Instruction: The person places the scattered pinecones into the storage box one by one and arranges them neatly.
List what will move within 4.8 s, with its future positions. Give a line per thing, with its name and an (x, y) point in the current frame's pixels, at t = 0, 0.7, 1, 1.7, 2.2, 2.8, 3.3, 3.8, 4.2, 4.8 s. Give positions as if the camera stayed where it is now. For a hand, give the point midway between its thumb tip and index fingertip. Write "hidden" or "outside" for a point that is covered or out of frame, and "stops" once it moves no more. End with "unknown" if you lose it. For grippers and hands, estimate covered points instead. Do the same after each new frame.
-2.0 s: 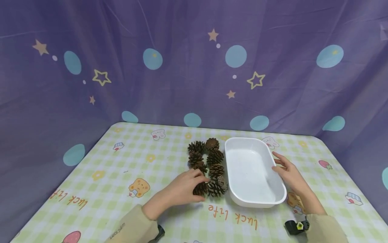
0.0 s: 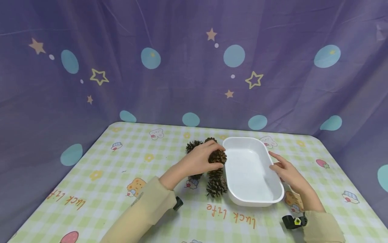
brown pinecone: (218, 158) (235, 152) (240, 149) (245, 145) (248, 147) (250, 150) (250, 150) (251, 150) (254, 152) (254, 152)
left hand: (220, 158) (236, 149) (242, 147) (245, 142) (247, 144) (249, 147) (249, 147) (249, 145) (248, 144) (233, 144)

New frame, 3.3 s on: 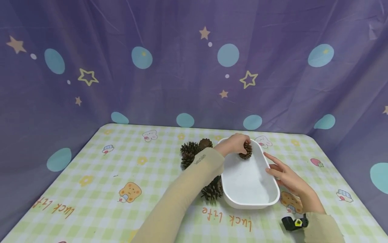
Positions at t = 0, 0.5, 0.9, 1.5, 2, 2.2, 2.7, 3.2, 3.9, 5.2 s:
brown pinecone: (190, 176) (190, 176) (190, 176) (190, 176) (190, 176) (190, 176) (190, 176) (192, 173) (192, 173) (207, 159)
left hand: (245, 147) (244, 146) (243, 145) (228, 145) (211, 151) (204, 155) (194, 166) (194, 172) (193, 172) (210, 158)

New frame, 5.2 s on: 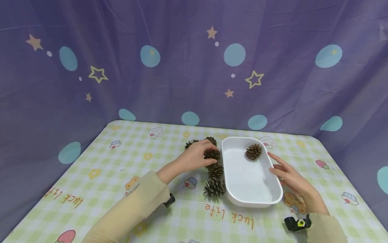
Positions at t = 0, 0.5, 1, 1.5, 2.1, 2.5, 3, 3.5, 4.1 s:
brown pinecone: (212, 156) (226, 152) (238, 150) (240, 150) (237, 149) (236, 148) (238, 148) stops
left hand: (214, 155) (227, 150) (239, 148) stops

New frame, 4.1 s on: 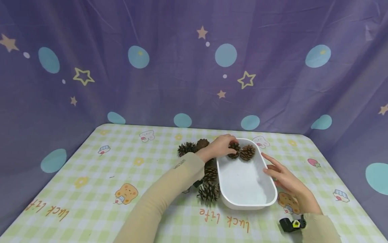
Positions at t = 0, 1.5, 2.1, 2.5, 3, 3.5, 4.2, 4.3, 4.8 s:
brown pinecone: hidden hidden (187, 163) (187, 163) (187, 162) (186, 161) (186, 162) (186, 162) (189, 155)
left hand: (233, 148) (227, 147) (206, 146) (192, 153) (184, 157) (184, 158) (184, 160) (184, 159) (187, 153)

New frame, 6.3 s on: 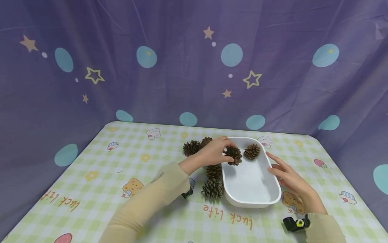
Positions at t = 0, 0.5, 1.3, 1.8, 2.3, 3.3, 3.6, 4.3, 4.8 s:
brown pinecone: (233, 156) (242, 161) (251, 161) stops
left hand: (231, 154) (241, 159) (251, 160) (254, 161) (255, 163) (253, 162) (250, 158) (235, 154) (225, 157)

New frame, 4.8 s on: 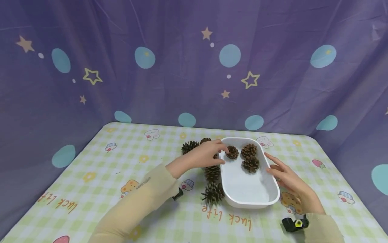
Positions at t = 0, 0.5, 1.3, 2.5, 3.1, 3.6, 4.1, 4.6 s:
brown pinecone: (214, 193) (214, 193) (214, 193) (214, 192) (210, 187) (210, 180) (214, 173) (219, 169)
left hand: (223, 158) (217, 165) (212, 177) (213, 194) (209, 187) (210, 179) (214, 171) (220, 166)

